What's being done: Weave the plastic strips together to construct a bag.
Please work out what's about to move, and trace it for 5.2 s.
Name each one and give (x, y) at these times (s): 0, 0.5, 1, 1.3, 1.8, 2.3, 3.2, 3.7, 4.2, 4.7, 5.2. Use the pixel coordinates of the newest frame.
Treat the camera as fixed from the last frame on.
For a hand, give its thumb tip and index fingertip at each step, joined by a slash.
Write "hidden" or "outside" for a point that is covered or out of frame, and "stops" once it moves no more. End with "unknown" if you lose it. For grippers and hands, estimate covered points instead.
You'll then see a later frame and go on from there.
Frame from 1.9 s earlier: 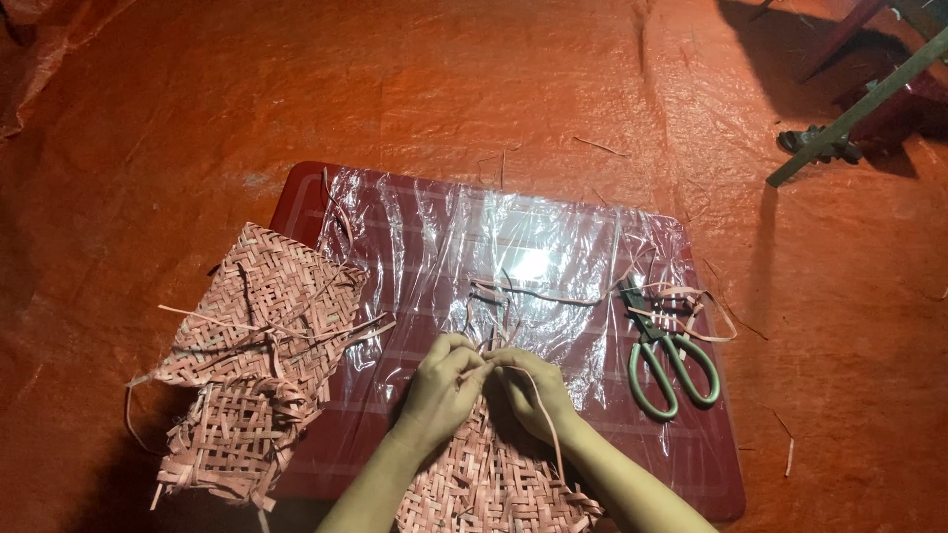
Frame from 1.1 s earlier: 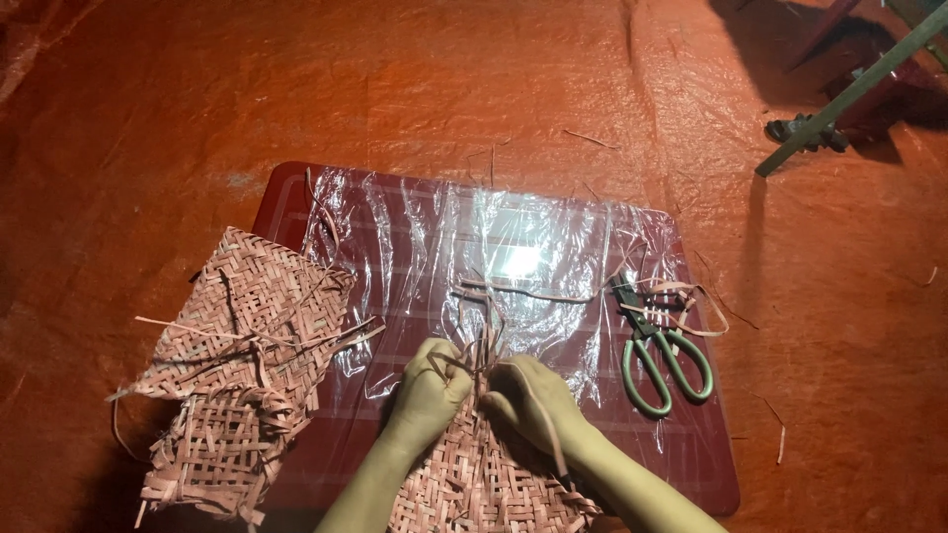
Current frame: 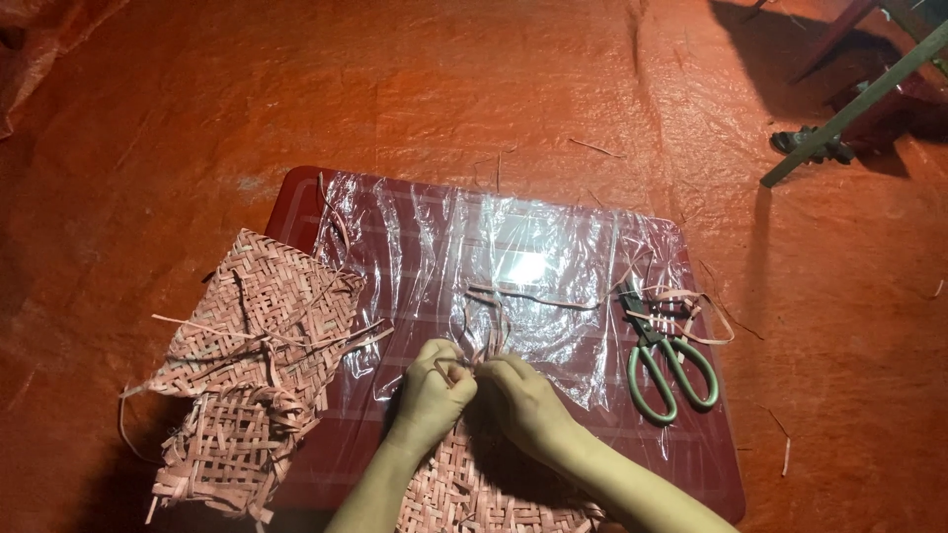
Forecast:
pink woven bag panel with loose strip ends: (471, 483) (478, 478) (477, 476) (476, 475) (476, 476) (475, 477) (474, 480) (475, 482) (476, 485) (466, 482) (482, 518)
left hand: (459, 376)/(463, 362) (423, 344)/(460, 362) (472, 376)/(480, 357) (474, 373)/(482, 351) (469, 374)/(475, 364) (470, 375)/(470, 358) (472, 381)/(479, 364) (469, 381)/(477, 365) (477, 393)/(474, 383) (464, 389)/(461, 393) (487, 429)/(469, 446)
right hand: (485, 385)/(478, 370) (487, 373)/(491, 373) (493, 373)/(493, 371) (493, 372)/(493, 374) (488, 377)/(487, 373) (486, 385)/(481, 374) (477, 390)/(483, 373) (491, 380)/(484, 375) (481, 387)/(477, 376) (514, 420)/(518, 408) (517, 437)/(518, 431)

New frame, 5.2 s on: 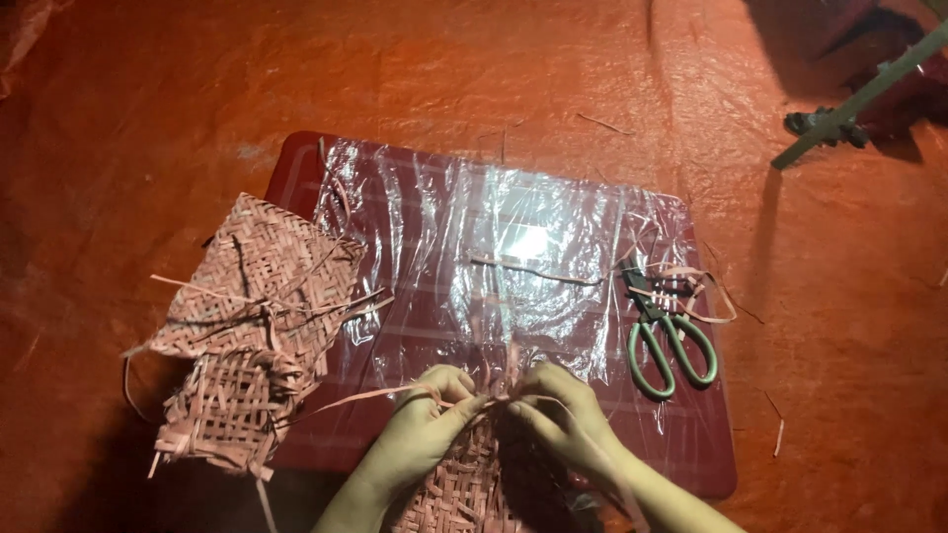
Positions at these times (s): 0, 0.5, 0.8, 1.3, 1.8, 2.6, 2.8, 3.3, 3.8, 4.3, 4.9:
pink woven bag panel with loose strip ends: (477, 483) (481, 492) (487, 475) (485, 468) (503, 485) (500, 480) (500, 476) (495, 475) (507, 469) stops
left hand: (484, 398)/(466, 414) (469, 409)/(452, 426) (469, 379)/(468, 393) (478, 368)/(471, 372) (493, 381)/(506, 387) (496, 390)/(496, 388) (499, 388)/(492, 392) (489, 393)/(488, 400) (502, 419)/(488, 404) (502, 402)/(496, 398) (495, 405)/(489, 400)
right hand: (513, 407)/(515, 401) (521, 421)/(508, 412) (518, 386)/(505, 375) (504, 391)/(490, 364) (500, 395)/(489, 382) (525, 417)/(504, 395) (526, 425)/(507, 395) (512, 431)/(505, 404) (527, 434)/(521, 394) (506, 418)/(506, 389) (504, 431)/(509, 401)

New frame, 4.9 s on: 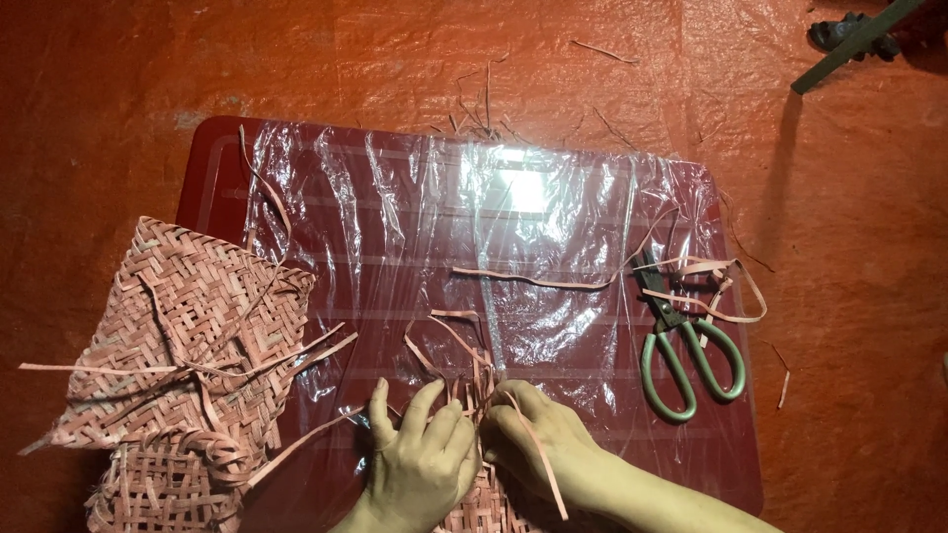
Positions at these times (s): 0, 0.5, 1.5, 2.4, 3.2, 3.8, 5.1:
left hand: (471, 431)/(464, 427) (484, 433)/(468, 431) (482, 439)/(471, 423) (481, 444)/(467, 451) (479, 448)/(473, 436) (479, 444)/(470, 440) (476, 448)/(467, 450)
right hand: (485, 454)/(490, 416) (491, 454)/(489, 416) (489, 451)/(490, 409) (484, 465)/(492, 417) (483, 465)/(498, 432) (497, 450)/(498, 429) (505, 439)/(511, 438)

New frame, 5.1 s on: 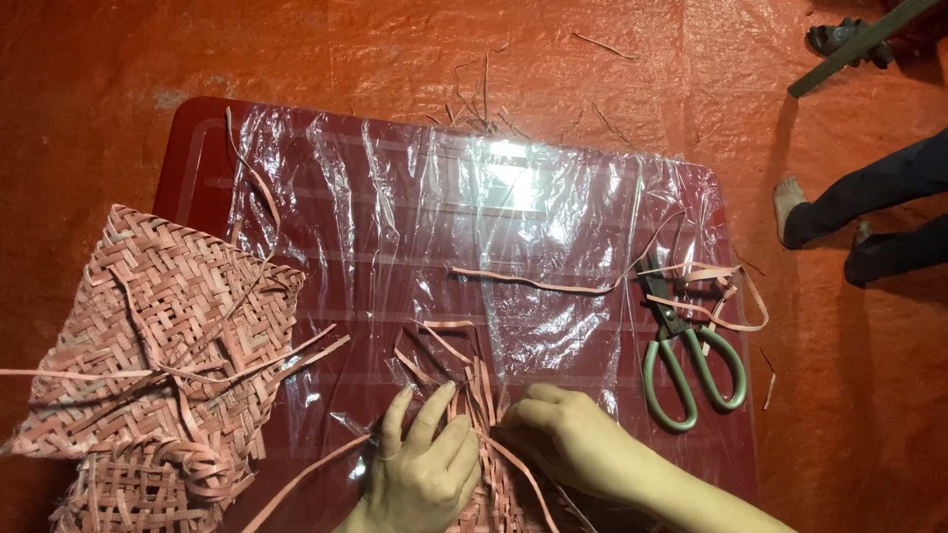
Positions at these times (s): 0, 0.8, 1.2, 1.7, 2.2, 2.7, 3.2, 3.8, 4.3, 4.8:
right hand: (506, 434)/(511, 433) (491, 440)/(495, 429) (490, 439)/(498, 432) (515, 453)/(493, 431) (499, 438)/(506, 431) (504, 430)/(502, 418) (515, 444)/(499, 423) (515, 443)/(503, 429) (505, 437)/(506, 429) (504, 432)/(507, 425)

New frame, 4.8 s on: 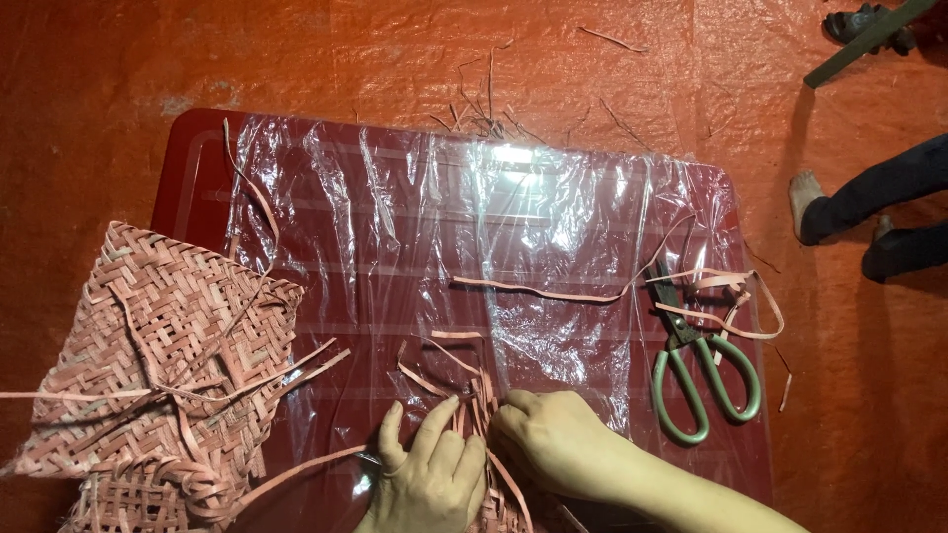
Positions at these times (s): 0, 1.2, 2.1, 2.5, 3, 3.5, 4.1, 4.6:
pink woven bag panel with loose strip ends: (501, 509) (502, 515) (510, 513) (497, 532) (487, 531) (471, 520) (473, 519) (467, 525)
left hand: (481, 452)/(478, 442) (479, 452)/(464, 464) (478, 452)/(463, 457) (471, 443)/(467, 445) (459, 473)/(461, 456) (439, 466)/(436, 469) (447, 465)/(438, 462) outside/(429, 484)
right hand: (504, 436)/(508, 429) (501, 453)/(498, 439) (505, 442)/(514, 440) outside/(458, 504) (503, 470)/(479, 448) (502, 462)/(468, 444) (493, 467)/(467, 449) (478, 473)/(480, 461)

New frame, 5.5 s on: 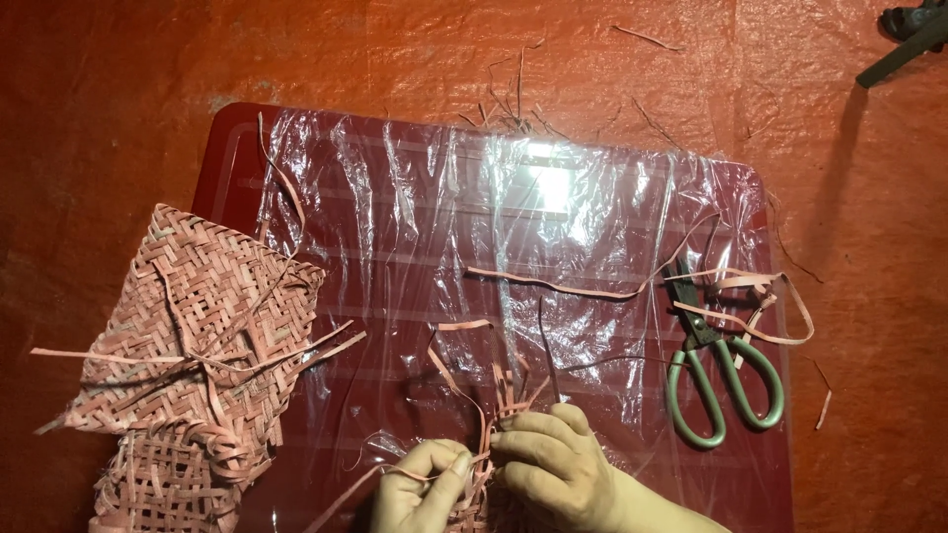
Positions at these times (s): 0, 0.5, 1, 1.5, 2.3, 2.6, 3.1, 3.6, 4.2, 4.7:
pink woven bag panel with loose strip ends: (478, 509) (481, 511) (470, 511) (480, 513) (496, 508) (502, 486) (508, 488) (513, 491) (514, 487) (505, 494)
left hand: (465, 462)/(463, 488) (461, 465)/(441, 474) (468, 495)/(471, 489) (457, 458)/(469, 461) (496, 469)/(484, 422) (473, 411)/(479, 395) (496, 421)/(495, 406) (479, 414)/(497, 411) (480, 407)/(491, 411) (491, 411)/(485, 415)
right hand: (506, 473)/(509, 473) (510, 479)/(511, 473) (503, 458)/(503, 462) (504, 485)/(503, 472) (517, 443)/(514, 435) (537, 426)/(539, 417) (512, 417)/(520, 403) (522, 425)/(523, 413) (524, 418)/(526, 404) (506, 417)/(515, 408)

